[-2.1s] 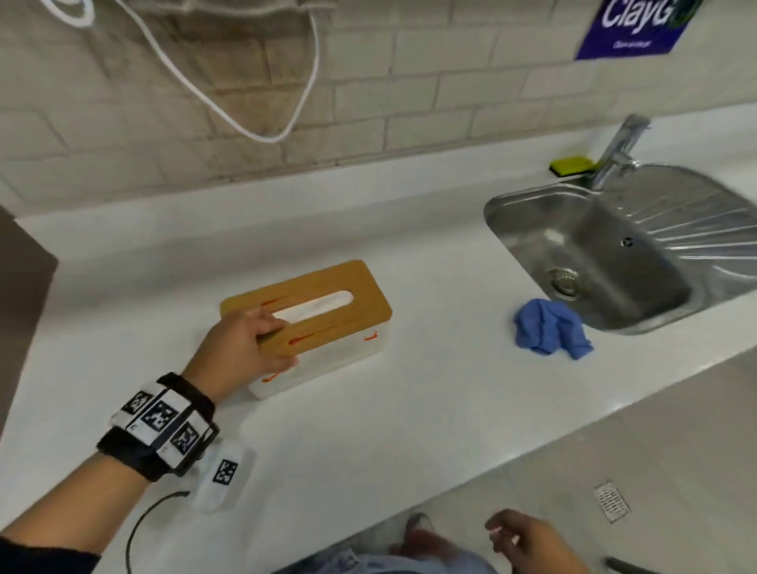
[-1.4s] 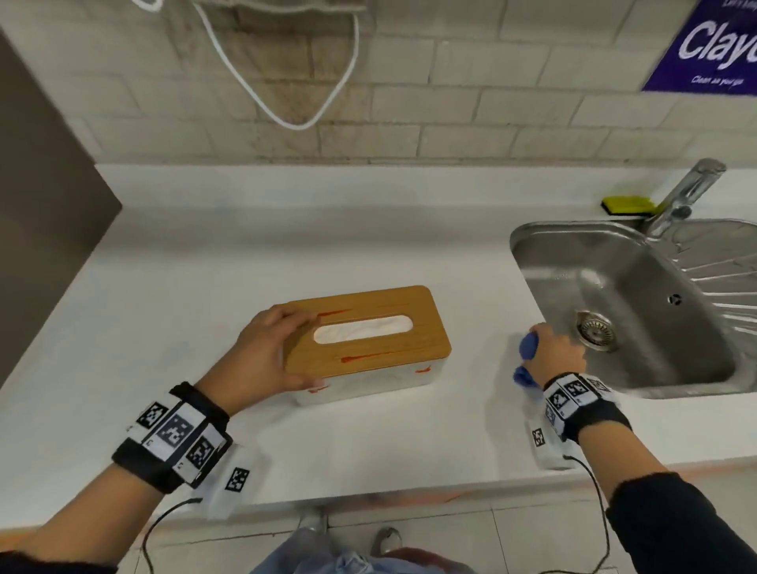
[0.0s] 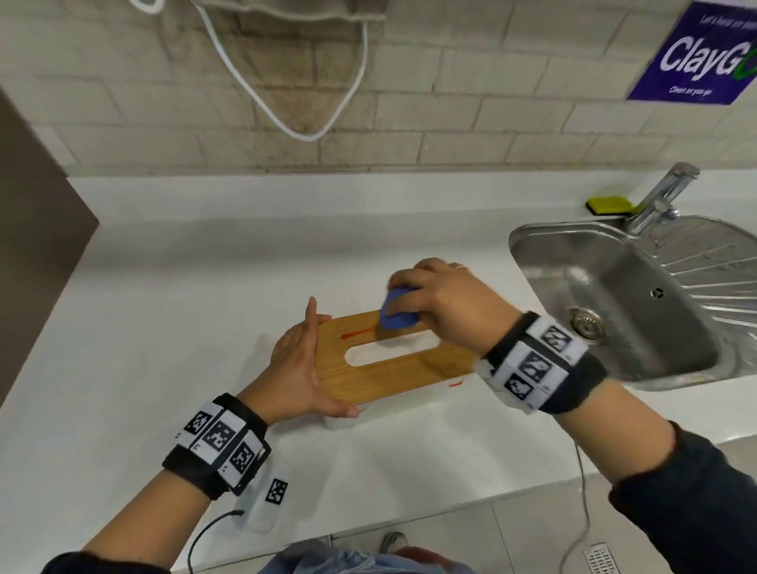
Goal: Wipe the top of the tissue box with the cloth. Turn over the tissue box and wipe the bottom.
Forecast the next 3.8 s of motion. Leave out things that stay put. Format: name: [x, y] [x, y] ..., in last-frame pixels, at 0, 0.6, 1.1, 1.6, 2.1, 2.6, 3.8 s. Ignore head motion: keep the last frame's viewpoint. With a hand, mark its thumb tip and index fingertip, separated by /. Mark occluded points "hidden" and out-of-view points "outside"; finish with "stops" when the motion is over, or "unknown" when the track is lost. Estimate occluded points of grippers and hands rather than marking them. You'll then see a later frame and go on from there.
white tissue box with wooden lid: [393, 360] [393, 360] [399, 357] [399, 351] [398, 358] [397, 352] [362, 368]
blue cloth: [399, 309] [390, 323] [533, 310] [508, 350] [432, 309] [552, 329] [423, 324]
left hand: [363, 412]/[311, 293] [361, 410]/[303, 294] [367, 413]/[335, 304] [423, 396]/[404, 354] [418, 393]/[404, 353] [425, 393]/[407, 345] [377, 331]/[369, 334]
right hand: [411, 316]/[391, 317] [399, 330]/[381, 330] [552, 302]/[531, 286] [525, 331]/[514, 311] [436, 321]/[436, 297] [562, 323]/[576, 305] [424, 339]/[422, 301]

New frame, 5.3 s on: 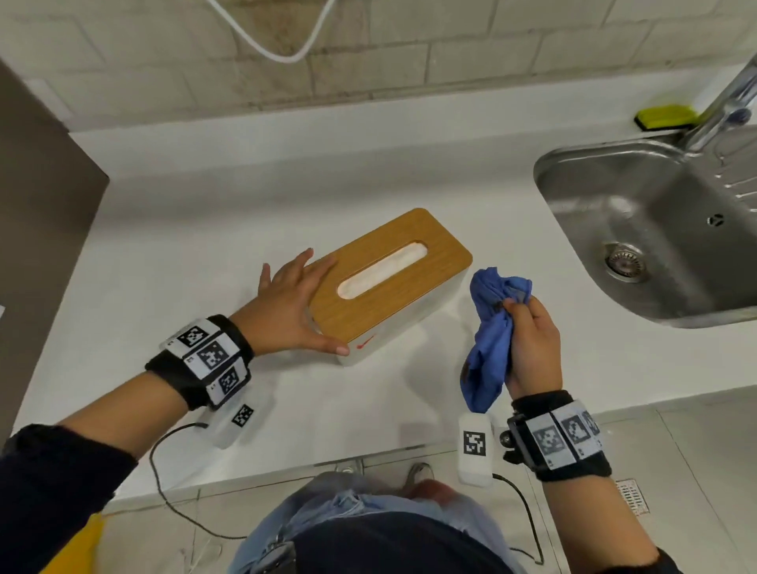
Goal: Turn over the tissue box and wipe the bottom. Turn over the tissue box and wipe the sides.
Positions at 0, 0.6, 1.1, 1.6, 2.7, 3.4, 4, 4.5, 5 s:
white tissue box with wooden lid: [386, 282] [376, 276] [360, 267] [357, 275] [292, 267] [225, 255] [209, 231] [208, 229] [255, 277]
blue cloth: [491, 334] [365, 289] [311, 304] [386, 364] [457, 310] [268, 225] [171, 238] [213, 268] [380, 225]
left hand: [349, 354]/[333, 255] [317, 287]/[307, 260] [291, 269]/[299, 276] [294, 286]/[292, 261] [371, 299]/[324, 276] [180, 226]/[203, 229] [156, 189]/[203, 210] [155, 199]/[193, 207] [206, 254]/[227, 253]
right hand: [504, 300]/[495, 301] [379, 297]/[362, 272] [325, 302]/[301, 298] [397, 348]/[381, 360] [471, 295]/[461, 273] [263, 218]/[258, 200] [173, 251]/[180, 251] [234, 277]/[186, 280] [382, 203]/[378, 172]

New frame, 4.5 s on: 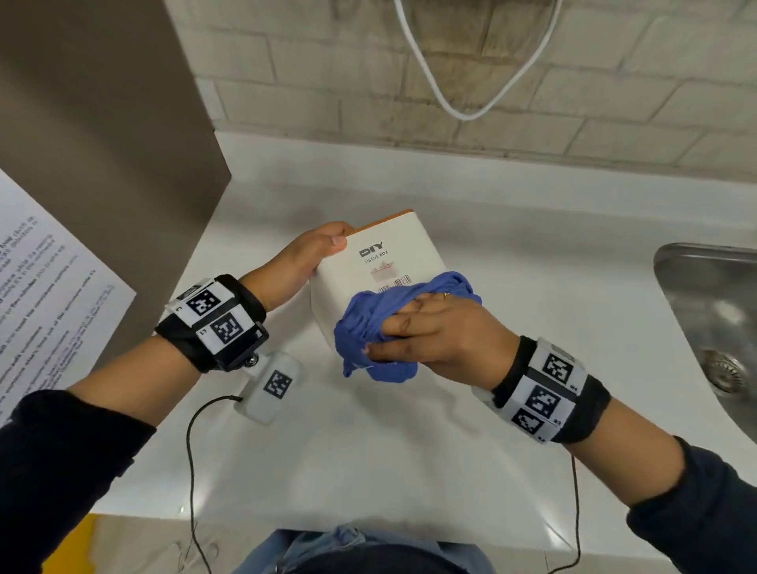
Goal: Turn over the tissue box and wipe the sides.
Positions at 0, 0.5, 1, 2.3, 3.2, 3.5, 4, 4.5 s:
white tissue box with wooden lid: [378, 279] [422, 342] [348, 333] [327, 334] [334, 333] [335, 338] [339, 345] [344, 346]
blue cloth: [384, 324] [545, 310] [504, 337] [373, 303] [409, 361] [460, 327] [401, 312] [335, 381]
left hand: [346, 243]/[363, 251] [390, 314]/[391, 307] [272, 391]/[304, 364] [277, 360]/[279, 328] [264, 339]/[278, 328] [267, 345]/[281, 329] [272, 358]/[282, 332] [269, 359]/[283, 331]
right hand: [394, 334]/[364, 336] [553, 289]/[560, 258] [545, 303]/[510, 287] [358, 315]/[348, 279] [428, 348]/[398, 346] [457, 314]/[465, 304] [398, 323]/[396, 284] [346, 407]/[323, 405]

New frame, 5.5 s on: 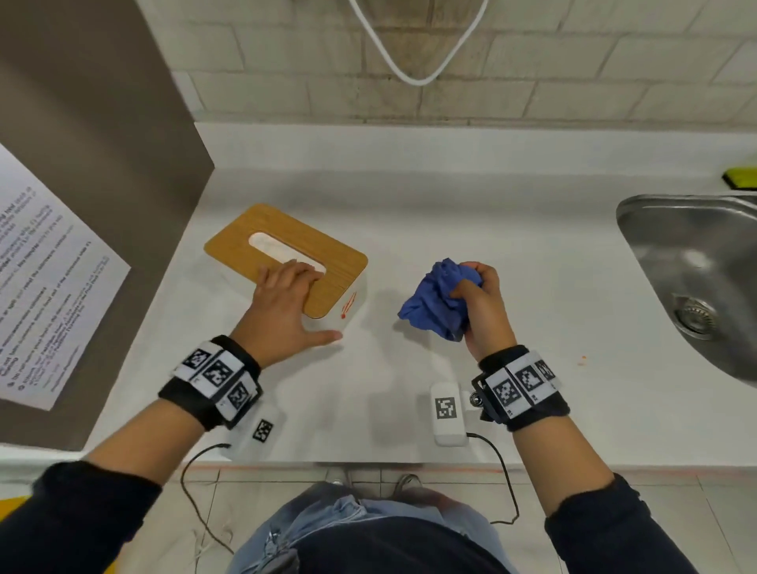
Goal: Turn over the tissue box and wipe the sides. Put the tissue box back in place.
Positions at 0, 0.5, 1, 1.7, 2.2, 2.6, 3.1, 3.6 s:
white tissue box with wooden lid: [291, 262] [318, 265] [275, 227] [279, 219] [293, 218] [284, 227] [332, 271] [351, 278]
blue cloth: [438, 301] [406, 247] [279, 204] [343, 242] [272, 267] [342, 240] [507, 307] [653, 334]
left hand: [339, 336]/[322, 276] [289, 247]/[299, 237] [254, 190]/[271, 200] [247, 188]/[273, 204] [252, 190]/[268, 208] [254, 191]/[272, 206] [424, 302]/[377, 278] [428, 313]/[396, 267]
right hand: [448, 278]/[454, 269] [400, 261]/[418, 214] [285, 228]/[267, 182] [367, 256]/[330, 252] [304, 279]/[268, 295] [371, 243]/[347, 248] [519, 302]/[504, 290] [612, 346]/[635, 309]

